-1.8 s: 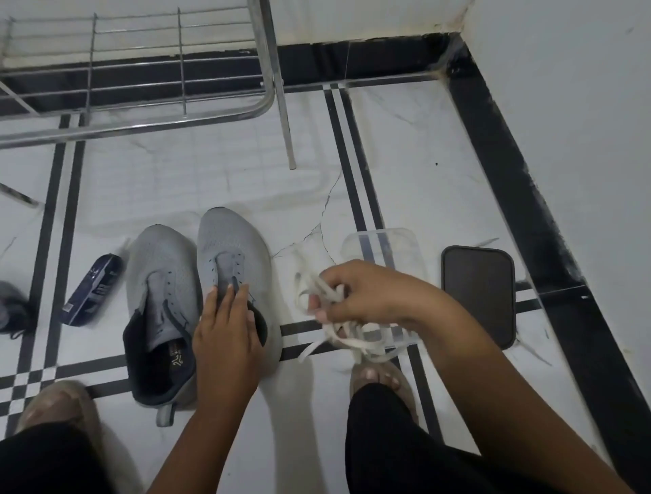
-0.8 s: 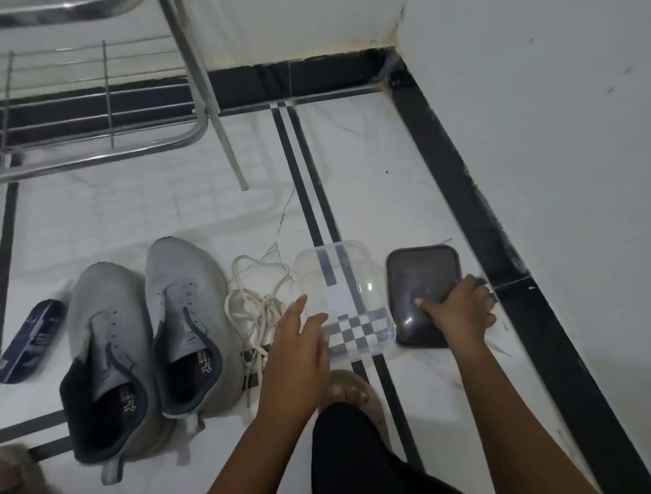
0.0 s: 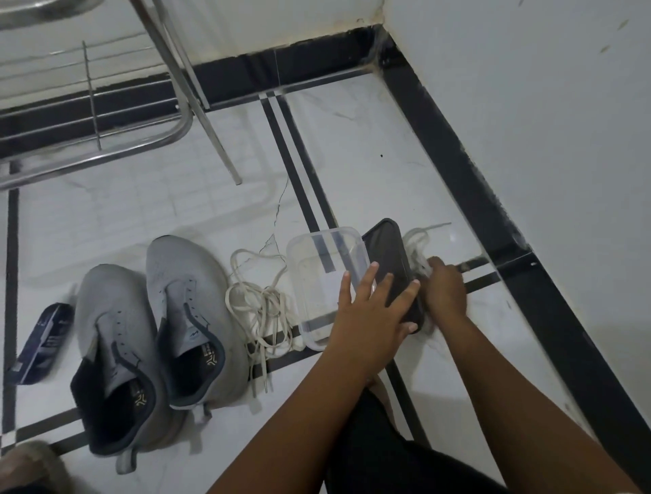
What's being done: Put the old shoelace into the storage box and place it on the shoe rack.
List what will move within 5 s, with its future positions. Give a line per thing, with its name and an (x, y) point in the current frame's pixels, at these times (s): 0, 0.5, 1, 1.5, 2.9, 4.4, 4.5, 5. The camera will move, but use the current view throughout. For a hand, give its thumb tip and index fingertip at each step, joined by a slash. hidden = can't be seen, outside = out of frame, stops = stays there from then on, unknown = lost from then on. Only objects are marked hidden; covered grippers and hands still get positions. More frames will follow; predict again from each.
bundled off-white shoelace: (416, 255) (384, 255) (317, 284) (330, 296) (330, 296) hidden hidden hidden
clear plastic storage box: (328, 285) (328, 285) (327, 283) (334, 287) (337, 290) (340, 305) (340, 310) (341, 312)
dark brown box lid: (393, 270) (393, 286) (393, 286) (394, 276) (391, 281) (334, 297) (334, 303) (336, 304)
left hand: (413, 319)/(413, 275) (323, 326)/(324, 283) (302, 322)/(292, 289) (308, 320)/(291, 291) (305, 319)/(301, 303) (317, 331)/(313, 309) (316, 337)/(312, 314) (330, 343)/(313, 323)
right hand: (434, 274)/(431, 268) (364, 244)/(355, 232) (315, 274)/(324, 260) (388, 276)/(425, 249) (394, 264)/(407, 252) (377, 283)/(380, 271) (378, 288)/(381, 280) (369, 290)/(381, 274)

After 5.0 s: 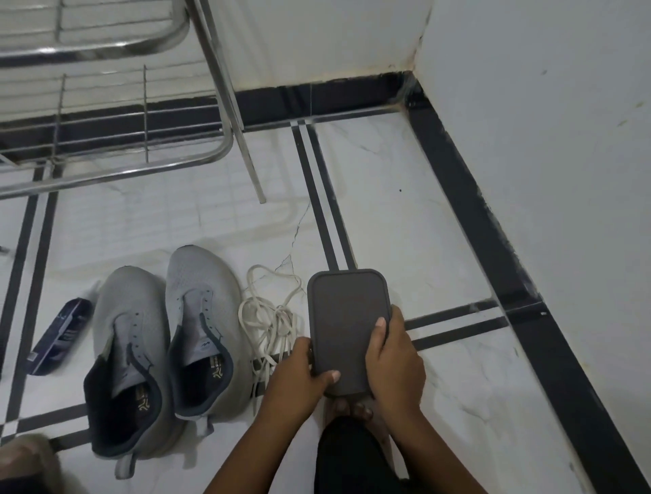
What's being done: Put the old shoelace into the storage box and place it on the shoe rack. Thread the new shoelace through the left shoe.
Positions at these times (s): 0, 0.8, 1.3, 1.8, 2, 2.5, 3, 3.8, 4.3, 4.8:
white shoelace: (271, 321) (271, 321) (271, 321) (271, 321) (271, 321) (271, 321) (271, 321) (346, 309) (370, 318) (250, 366)
white shoelace: (271, 321) (271, 321) (271, 321) (271, 321) (271, 321) (271, 321) (271, 321) (328, 303) (318, 337) (318, 337)
bundled off-white shoelace: hidden hidden hidden hidden hidden (125, 238) (140, 139) hidden hidden hidden
clear plastic storage box: (350, 339) (353, 341) (349, 339) (351, 342) (337, 326) (119, 205) (136, 119) stops
dark brown box lid: (350, 332) (353, 335) (349, 331) (350, 335) (333, 305) (88, 154) (110, 60) stops
grey left sneaker: (131, 365) (131, 365) (131, 365) (131, 365) (131, 365) (131, 365) (131, 365) (131, 361) (155, 406) (138, 416)
grey right sneaker: (206, 333) (206, 333) (206, 333) (206, 333) (206, 333) (206, 333) (206, 333) (207, 335) (231, 373) (215, 385)
left hand: (337, 369)/(322, 347) (319, 265)/(325, 279) (313, 328)/(318, 315) (322, 363)/(323, 353) (295, 339)/(302, 324) (16, 215)/(20, 190) (54, 97)/(72, 81) (185, 379)/(171, 359) (212, 427)/(196, 424) (135, 448)/(143, 438)
right hand: (381, 321)/(393, 306) (358, 246)/(359, 275) (391, 310)/(376, 322) (385, 356)/(385, 349) (382, 332)/(374, 320) (168, 172)/(162, 167) (161, 82)/(172, 83) (357, 344)/(343, 311) (348, 361)/(335, 351) (180, 262)/(176, 264)

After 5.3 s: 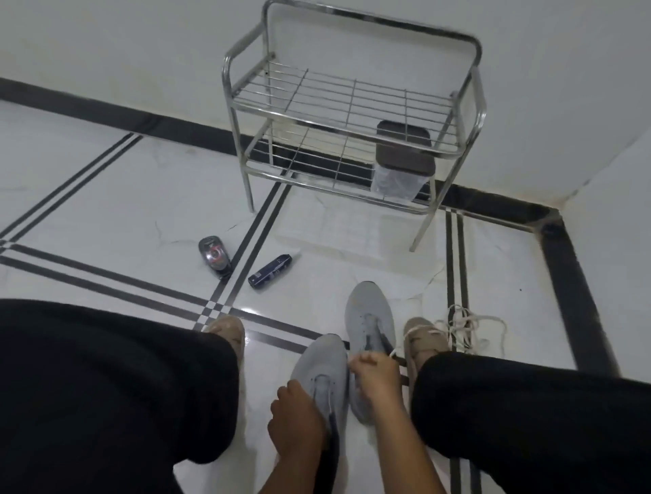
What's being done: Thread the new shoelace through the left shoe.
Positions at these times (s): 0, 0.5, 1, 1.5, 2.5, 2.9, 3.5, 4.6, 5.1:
white shoelace: (437, 330) (397, 348) (390, 356) (390, 358) (372, 370) (365, 374) (343, 383) (325, 380) (312, 379)
grey left sneaker: (318, 402) (318, 404) (315, 410) (313, 412) (316, 422) (317, 421) (315, 421) stops
left hand: (321, 381)/(303, 394) (304, 379)/(306, 389) (301, 379)/(306, 384) (297, 381)/(305, 382) unknown
right hand: (350, 366)/(349, 361) (331, 377)/(325, 385) (321, 377)/(314, 378) (320, 377)/(313, 383) (343, 422)/(349, 407) (342, 420)/(346, 407) (342, 415)/(346, 409) (336, 412)/(342, 408) (335, 410)/(341, 409)

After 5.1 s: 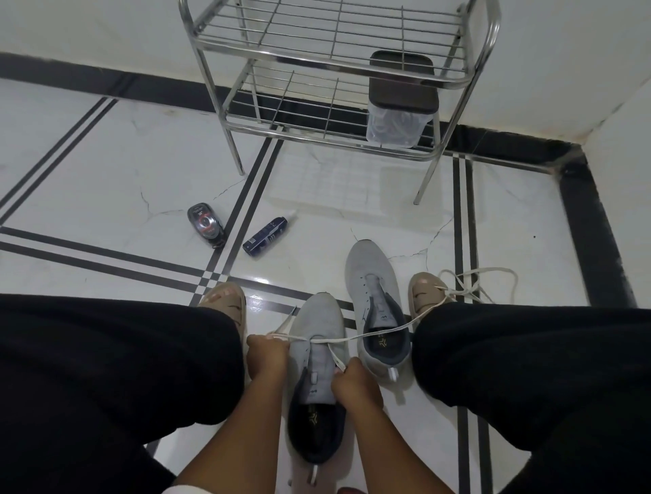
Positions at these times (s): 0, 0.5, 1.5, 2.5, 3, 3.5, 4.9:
white shoelace: (315, 341) (306, 342) (354, 249) (304, 317) (307, 315) (287, 314) (308, 323)
left hand: (282, 342)/(274, 343) (265, 339)/(254, 338) (354, 247)/(362, 248) (310, 270)/(316, 283) (315, 279)/(316, 292) (250, 260)/(256, 269) (303, 301)/(305, 303)
right hand: (340, 370)/(346, 367) (321, 352)/(337, 361) (355, 237)/(353, 245) (326, 266)/(312, 280) (331, 269)/(333, 261) (367, 271)/(368, 270) (349, 308)/(335, 307)

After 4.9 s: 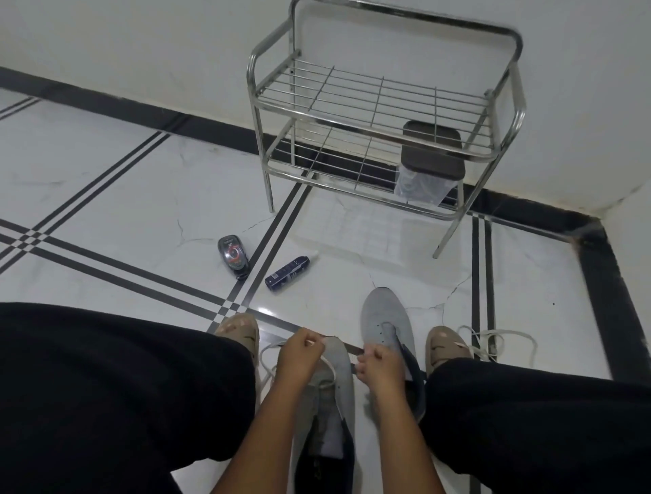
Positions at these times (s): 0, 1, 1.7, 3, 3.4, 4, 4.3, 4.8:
white shoelace: (323, 367) (307, 367) (310, 364) (309, 366) (307, 363) (308, 362) (308, 361) (313, 365)
left hand: (321, 344)/(323, 346) (323, 385)/(330, 389) (325, 380)/(330, 377) (322, 394)/(325, 389) (324, 388)/(330, 387) (320, 386)/(324, 387) (322, 393)/(323, 390) (324, 389)/(329, 392)
right hand: (365, 356)/(351, 354) (347, 398)/(338, 388) (341, 402)/(338, 393) (335, 407)/(337, 399) (334, 403)/(335, 395) (332, 402)/(339, 394) (333, 401)/(340, 394) (337, 392)/(337, 392)

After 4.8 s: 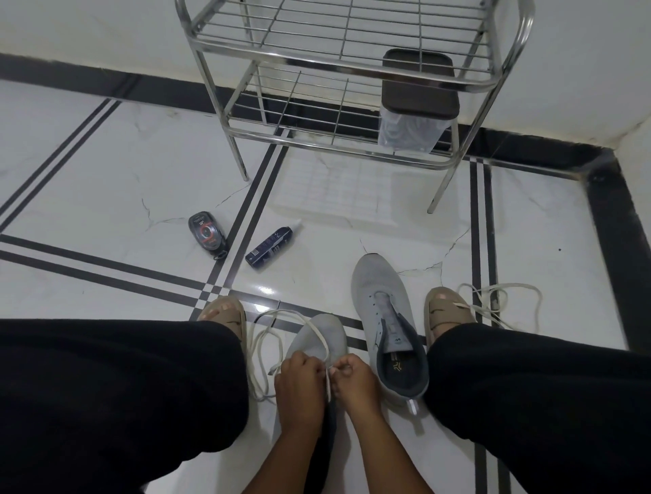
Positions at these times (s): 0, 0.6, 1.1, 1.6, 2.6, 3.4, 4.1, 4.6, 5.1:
white shoelace: (303, 344) (306, 359) (305, 358) (315, 363) (317, 365) (322, 365) (329, 368) (322, 342) (326, 291)
grey left sneaker: (311, 399) (307, 451) (296, 484) (289, 468) (290, 446) (299, 446) outside stops
left hand: (317, 368)/(323, 371) (310, 384)/(283, 377) (308, 382)/(286, 377) (296, 378)/(288, 368) (308, 369)/(293, 372) (287, 371)/(291, 370) (295, 348)/(289, 353) (305, 224)/(292, 253) (350, 1)/(328, 76)
right hand: (331, 369)/(330, 370) (383, 334)/(380, 335) (345, 351)/(334, 343) (378, 333)/(390, 327) (340, 362)/(336, 369) (345, 369)/(347, 368) (353, 336)/(347, 326) (332, 200)/(335, 203) outside

